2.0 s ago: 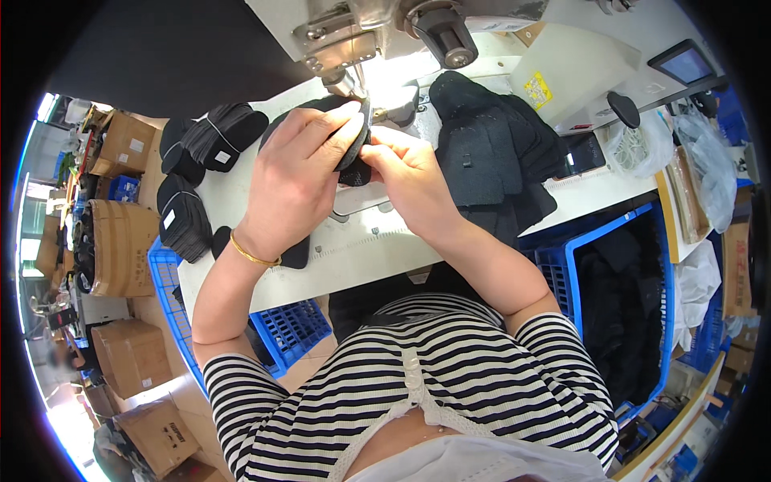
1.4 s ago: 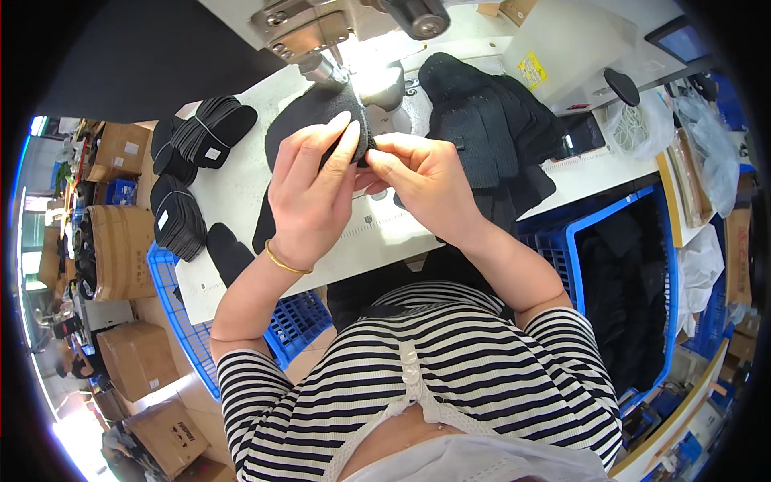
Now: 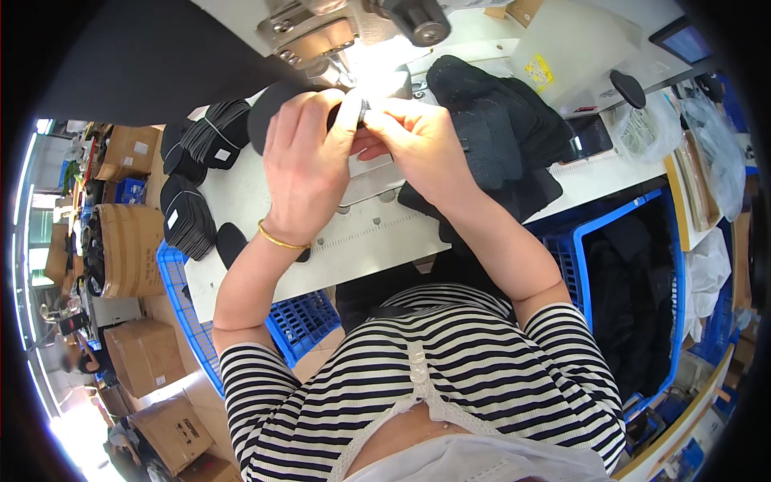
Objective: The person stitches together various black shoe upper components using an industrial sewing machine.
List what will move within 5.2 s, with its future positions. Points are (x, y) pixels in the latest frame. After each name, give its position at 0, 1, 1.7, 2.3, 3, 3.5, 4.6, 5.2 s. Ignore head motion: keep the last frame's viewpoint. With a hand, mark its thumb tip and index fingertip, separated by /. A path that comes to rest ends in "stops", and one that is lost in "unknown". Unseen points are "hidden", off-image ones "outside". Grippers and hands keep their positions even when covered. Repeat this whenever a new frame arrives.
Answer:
black fabric shoe tongue: (287, 106) (305, 94) (284, 98) (280, 89) (263, 115) (266, 113) (321, 133) (325, 133)
left hand: (342, 133)/(355, 99) (336, 126)/(347, 110) (333, 141)/(348, 111) (329, 131)/(342, 98) (345, 137)/(351, 104) (347, 134)/(351, 104) (291, 157)/(319, 117) (329, 176)/(341, 137)
right hand: (367, 116)/(348, 121) (359, 122)/(342, 129) (356, 128)/(333, 127) (345, 125)/(326, 105) (352, 132)/(333, 110) (353, 129)/(333, 107) (346, 137)/(324, 131) (353, 157)/(333, 148)

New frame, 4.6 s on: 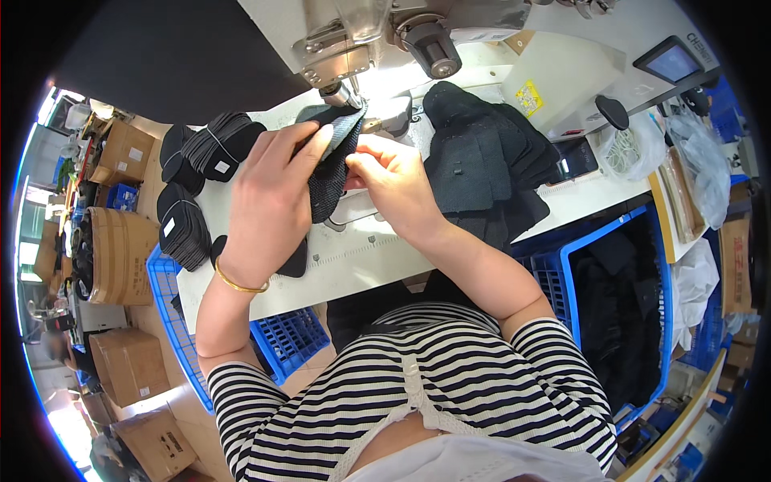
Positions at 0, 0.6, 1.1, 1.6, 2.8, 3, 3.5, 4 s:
black fabric shoe tongue: (328, 151) (332, 150) (332, 150) (327, 129) (330, 151) (328, 206) (344, 234) (322, 241)
left hand: (298, 172)/(328, 135) (334, 192)/(348, 155) (357, 199)/(362, 162) (363, 180)/(367, 151) (324, 156)/(319, 148) (312, 200)/(314, 181) (326, 239)/(300, 195) (312, 254)/(292, 229)
right hand: (350, 156)/(330, 149) (357, 175)/(338, 165) (375, 168)/(357, 167) (376, 147)/(359, 154) (343, 185)/(338, 164) (343, 211)/(351, 179) (352, 210)/(362, 185) (356, 229)/(344, 202)

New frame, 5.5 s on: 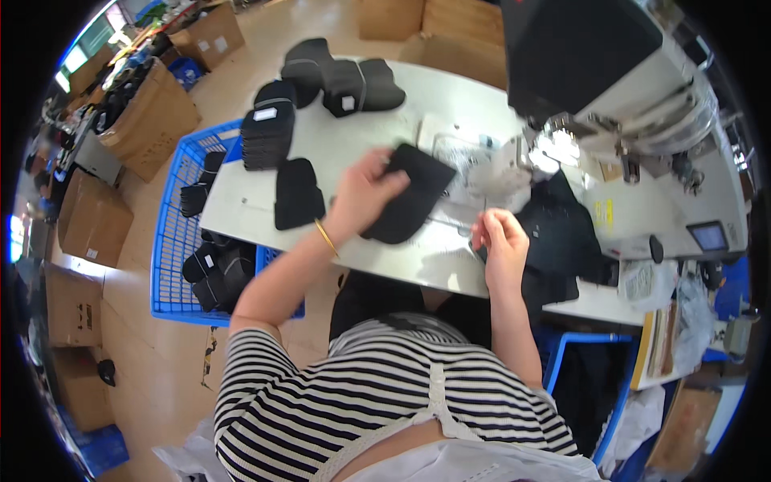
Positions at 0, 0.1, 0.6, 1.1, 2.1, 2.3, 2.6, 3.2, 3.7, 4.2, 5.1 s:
black fabric shoe tongue: (416, 187) (399, 162) (378, 142) stops
black shoe tongue lining piece: (383, 224) (383, 224) (383, 224) (412, 203) (472, 213) (461, 209) (462, 214) (490, 207) (490, 207) (486, 210) (592, 166)
black fabric panel with loop: (548, 239) (548, 239) (548, 239) (536, 236) (479, 234) hidden hidden hidden hidden hidden hidden
left hand: (403, 180)/(397, 156) (389, 157)/(384, 136) (376, 165)/(374, 148) (407, 220)/(380, 186) (444, 214)/(437, 196) (453, 211)/(445, 199) (456, 209)/(447, 187) (442, 194)/(436, 173) (457, 187)/(453, 174) (455, 190)/(450, 179) (495, 122)/(495, 118)
right hand: (488, 215)/(480, 219) (490, 218)/(481, 222) (534, 226)/(547, 219) (541, 240)/(566, 232) (476, 251)/(466, 241) (472, 257)/(468, 244) (477, 261)/(470, 250) (476, 260)/(472, 253) (489, 242)/(475, 246) (486, 237)/(475, 240) (529, 184)/(516, 186)

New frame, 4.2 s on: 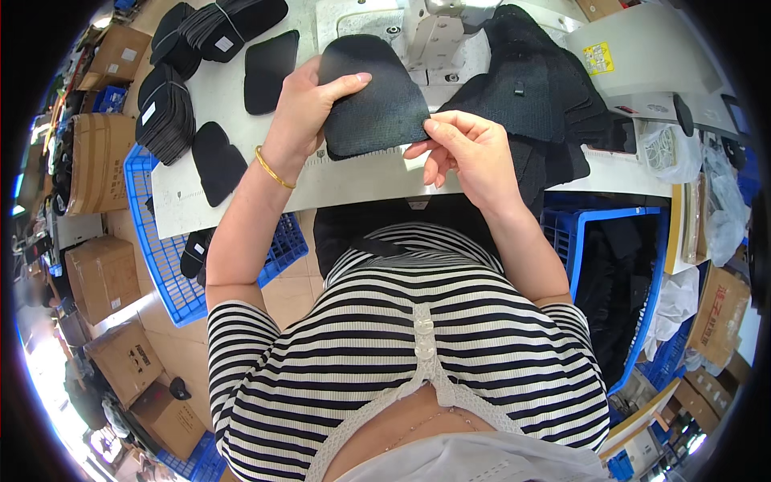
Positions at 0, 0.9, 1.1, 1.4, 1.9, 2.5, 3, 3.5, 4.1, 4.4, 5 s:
black shoe tongue lining piece: (372, 99) (397, 5) (400, 5) outside outside outside outside outside outside (417, 3) outside
left hand: (367, 76)/(363, 64) outside outside outside (401, 43)/(429, 20) (390, 49)/(419, 21) (389, 26)/outside (402, 29)/(423, 7) (378, 9)/outside (390, 32)/(431, 7) (407, 57)/(444, 18)
right hand: (432, 120)/(419, 128) (461, 31)/(443, 41) (460, 34)/(445, 46) (444, 33)/(429, 35) (427, 57)/(403, 30) (412, 66)/(392, 23) (397, 43)/outside (406, 54)/outside (405, 44)/(391, 16) (407, 53)/(385, 32) (432, 54)/(403, 40)

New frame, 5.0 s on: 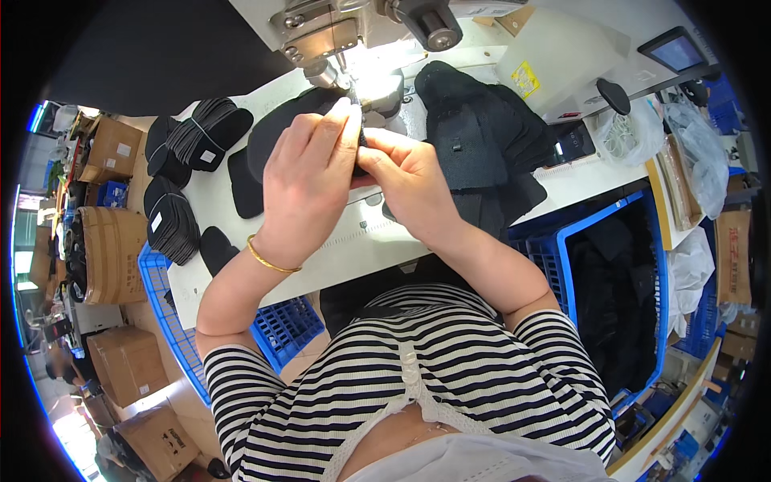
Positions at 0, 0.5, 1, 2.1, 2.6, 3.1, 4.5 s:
black shoe tongue lining piece: (295, 127) (318, 123) (311, 122) (292, 98) (277, 106) (268, 94) (294, 106)
left hand: (340, 159)/(355, 118) (340, 167)/(352, 137) (340, 172)/(352, 136) (324, 138)/(339, 110) (326, 142)/(338, 117) (323, 134)/(334, 104) (282, 130)/(296, 93)
right hand: (356, 151)/(332, 146) (374, 161)/(350, 155) (372, 160)/(346, 155) (353, 123)/(332, 129) (346, 132)/(325, 135) (334, 127)/(315, 114) (346, 138)/(332, 116)

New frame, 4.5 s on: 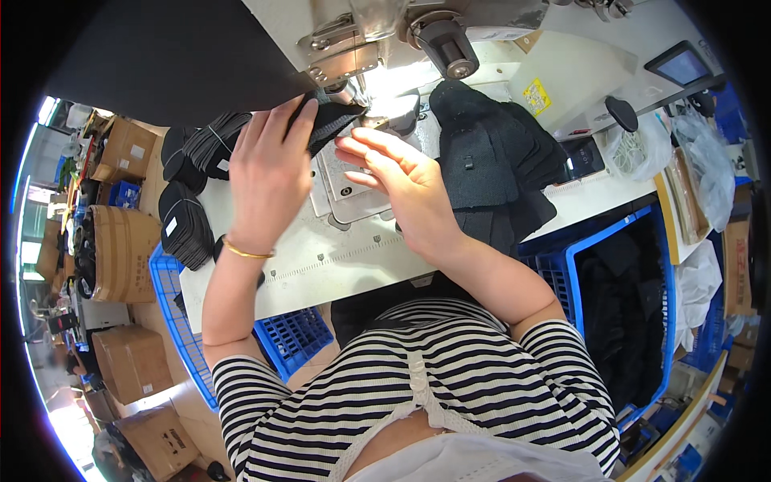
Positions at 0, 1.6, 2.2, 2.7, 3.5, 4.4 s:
black shoe tongue lining piece: (316, 120) (350, 140) (329, 122) (318, 111) (342, 130) (346, 226)
left hand: (303, 143)/(317, 108) (346, 206)/(369, 161) (367, 171)/(379, 131) (373, 159)/(372, 129) (350, 158)/(347, 121) (346, 262)/(315, 224)
right hand: (365, 154)/(351, 131) (372, 181)/(350, 174) (381, 149)/(363, 151) (381, 141)/(367, 155) (378, 144)/(358, 138) (367, 213)/(365, 209)

